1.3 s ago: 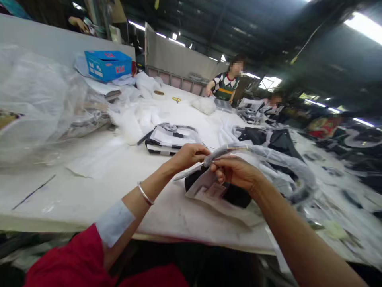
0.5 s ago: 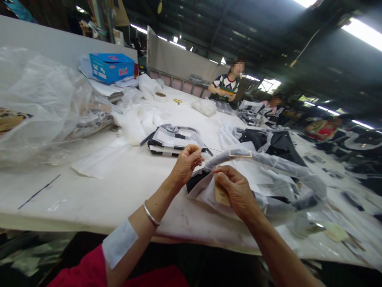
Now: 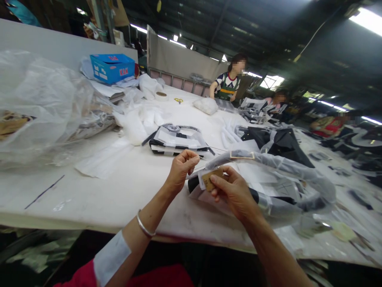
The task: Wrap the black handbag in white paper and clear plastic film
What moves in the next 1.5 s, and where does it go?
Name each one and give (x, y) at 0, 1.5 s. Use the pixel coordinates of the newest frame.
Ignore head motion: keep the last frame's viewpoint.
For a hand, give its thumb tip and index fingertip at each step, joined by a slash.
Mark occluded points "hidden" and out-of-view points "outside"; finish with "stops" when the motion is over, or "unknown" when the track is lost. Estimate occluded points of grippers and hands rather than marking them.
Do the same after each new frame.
brown cardboard hang tag: (212, 179) (190, 172)
left hand: (200, 158)/(196, 160) (186, 166)/(179, 172)
right hand: (210, 175)/(215, 173) (209, 176)/(216, 162)

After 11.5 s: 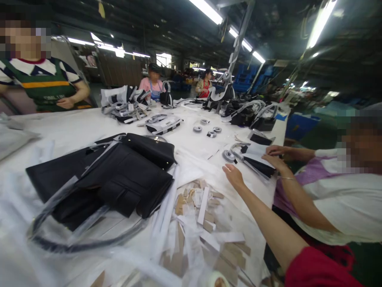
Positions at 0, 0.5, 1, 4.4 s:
right hand: (224, 167)/(224, 165) (229, 164)/(232, 158) (230, 164)/(232, 159) unknown

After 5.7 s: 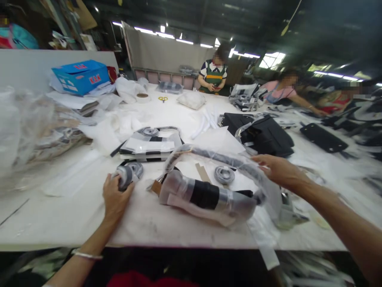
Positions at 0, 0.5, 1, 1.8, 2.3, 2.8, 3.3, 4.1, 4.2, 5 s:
black handbag wrapped in paper and film: (206, 193) (206, 193) (202, 206) (184, 240) (184, 238) (184, 234) (184, 233) (187, 226) (187, 223) hidden
left hand: (133, 183)/(126, 180) (157, 191)/(152, 170) (167, 197)/(160, 190) (171, 179)/(176, 169) (174, 175)/(175, 174) (175, 173)/(175, 175) (176, 176)/(179, 171) (178, 171)/(179, 168) (177, 171)/(178, 168) unknown
right hand: (258, 167)/(251, 161) (249, 230)/(256, 201) (237, 211)/(241, 203) (222, 215)/(221, 217) (221, 193)/(218, 190) (235, 168)/(234, 171) (244, 183)/(241, 183) (241, 226)/(235, 224) (243, 229)/(237, 226) (280, 282)/(272, 276)

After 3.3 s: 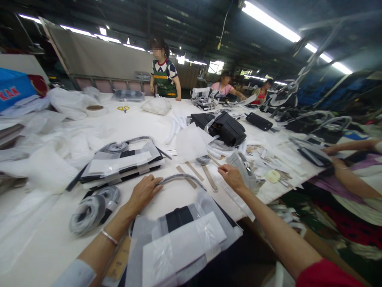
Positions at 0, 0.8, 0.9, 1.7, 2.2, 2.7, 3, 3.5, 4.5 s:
black handbag wrapped in paper and film: (182, 238) (183, 228) (183, 226) hidden hidden (174, 224) (176, 219) (179, 216) (177, 213)
single coiled wrapped strap: (203, 159) (203, 159) (203, 159) (203, 159) (203, 159) (203, 159) (203, 159) (203, 159) (212, 154)
right hand: (221, 170)/(219, 171) (227, 205)/(223, 206) (229, 207)/(225, 207) (261, 234)/(256, 232) (282, 213)/(275, 211) (245, 206)/(241, 198) (216, 192)/(213, 179) (211, 173)/(208, 171) (209, 156)/(208, 151)

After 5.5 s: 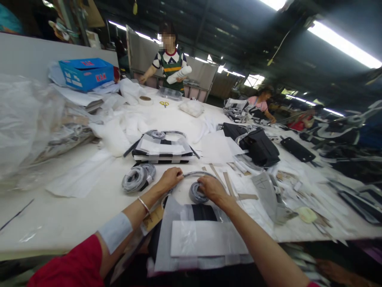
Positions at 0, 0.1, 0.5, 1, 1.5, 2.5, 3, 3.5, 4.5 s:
black handbag wrapped in paper and film: (200, 233) (199, 231) (195, 234) (194, 236) (196, 232) (200, 232) (200, 227) (199, 229) (190, 231)
single coiled wrapped strap: (199, 193) (196, 191) (189, 185) stops
left hand: (181, 177)/(182, 177) (181, 177)/(181, 177) (181, 175)/(184, 176) (192, 176)/(187, 177) (187, 177)/(187, 176) (187, 176)/(187, 176) (186, 176)/(186, 176) (190, 177)/(187, 176) (194, 176)/(193, 174)
right hand: (200, 187)/(196, 184) (198, 185)/(195, 182) (190, 179)/(187, 169) (193, 177)/(191, 173) (206, 174)/(205, 171) (222, 173)/(221, 174) (206, 171)/(207, 176) unknown

